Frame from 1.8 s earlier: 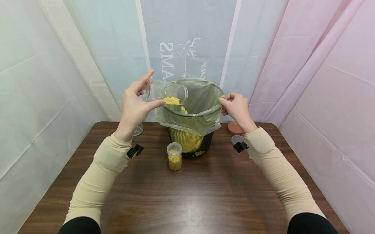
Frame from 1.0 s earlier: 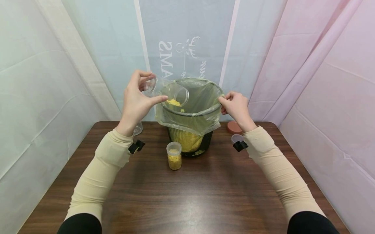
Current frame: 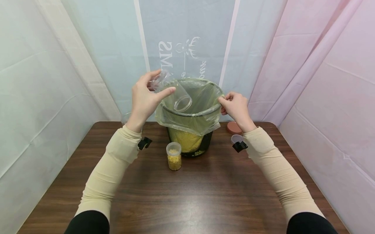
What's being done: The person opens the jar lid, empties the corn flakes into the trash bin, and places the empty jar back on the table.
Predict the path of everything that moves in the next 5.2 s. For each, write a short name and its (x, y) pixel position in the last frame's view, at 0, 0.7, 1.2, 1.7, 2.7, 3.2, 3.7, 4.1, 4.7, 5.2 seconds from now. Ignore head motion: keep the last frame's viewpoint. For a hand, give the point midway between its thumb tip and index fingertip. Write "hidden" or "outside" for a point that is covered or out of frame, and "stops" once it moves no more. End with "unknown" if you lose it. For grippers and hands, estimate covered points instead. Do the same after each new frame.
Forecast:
left hand: (170, 78) (172, 81) (171, 82) (170, 81) (163, 76) (167, 82) (164, 82) (164, 86) (164, 92) (165, 100)

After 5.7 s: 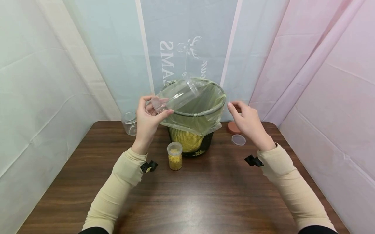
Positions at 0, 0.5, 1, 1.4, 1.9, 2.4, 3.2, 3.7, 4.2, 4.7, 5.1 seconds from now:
tall clear plastic jar: (175, 96) (169, 97) (165, 98) (159, 102) (152, 107) (146, 116) (139, 125) (138, 129) (133, 132) (129, 134) (128, 135)
left hand: (167, 104) (164, 104) (162, 107) (159, 110) (157, 115) (155, 122) (148, 129) (145, 137) (140, 139) (135, 139) (132, 140)
right hand: (232, 104) (234, 108) (236, 112) (238, 114) (237, 121) (236, 128) (234, 141) (235, 148) (238, 150) (242, 152) (244, 151)

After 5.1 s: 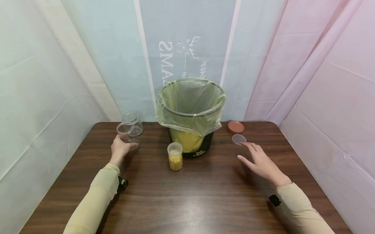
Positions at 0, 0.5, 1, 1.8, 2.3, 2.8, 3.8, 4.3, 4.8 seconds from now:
left hand: (132, 141) (133, 142) (131, 142) (128, 141) (123, 144) (127, 143) (145, 144) (154, 145) (156, 145)
right hand: (244, 151) (245, 150) (245, 150) (245, 151) (242, 152) (231, 156) (201, 160) (186, 154) (175, 150)

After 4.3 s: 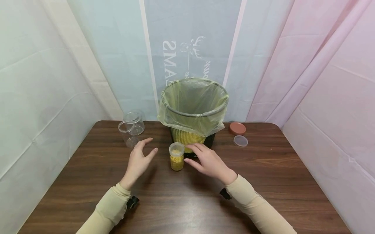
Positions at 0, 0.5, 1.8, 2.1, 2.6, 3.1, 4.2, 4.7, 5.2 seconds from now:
small clear jar of corn flakes: (177, 158) (176, 158) (180, 163) (183, 163) (187, 164) (192, 162) (198, 161) stops
clear plastic screw lid: (177, 148) (176, 149) (184, 155) (188, 154) (196, 156) (204, 155) (214, 151) stops
left hand: (156, 144) (158, 144) (166, 152) (171, 155) (176, 159) (188, 165) (200, 168) (198, 167) (197, 165)
right hand: (188, 154) (177, 151) (182, 156) (186, 155) (194, 157) (203, 157) (216, 151) (213, 147) (210, 144)

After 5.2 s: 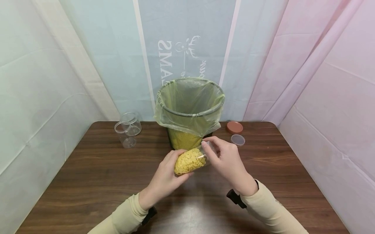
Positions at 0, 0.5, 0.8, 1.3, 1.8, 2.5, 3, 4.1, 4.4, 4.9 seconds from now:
left hand: (193, 165) (194, 167) (194, 168) (197, 176) (197, 176) (192, 167) (192, 168) (192, 167) (190, 162) (191, 165)
right hand: (206, 144) (208, 146) (210, 147) (210, 152) (211, 151) (211, 144) (209, 148) (213, 139) (206, 142) (207, 143)

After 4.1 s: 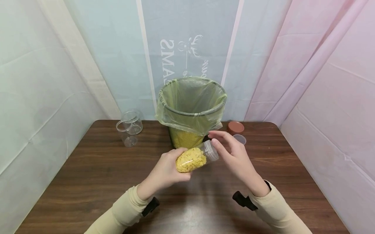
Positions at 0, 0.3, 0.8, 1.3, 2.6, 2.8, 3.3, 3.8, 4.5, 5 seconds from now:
small clear jar of corn flakes: (196, 157) (195, 155) (193, 155) (194, 161) (195, 161) (195, 163) (196, 170) (196, 173) (195, 168) (192, 164)
clear plastic screw lid: (212, 151) (209, 149) (208, 147) (210, 152) (210, 151) (212, 154) (212, 162) (212, 165) (218, 159) (230, 153)
left hand: (193, 166) (191, 162) (193, 165) (195, 174) (197, 173) (197, 176) (197, 182) (197, 184) (197, 183) (197, 178)
right hand: (214, 138) (208, 142) (209, 143) (208, 148) (208, 148) (208, 151) (209, 162) (210, 167) (215, 160) (227, 154)

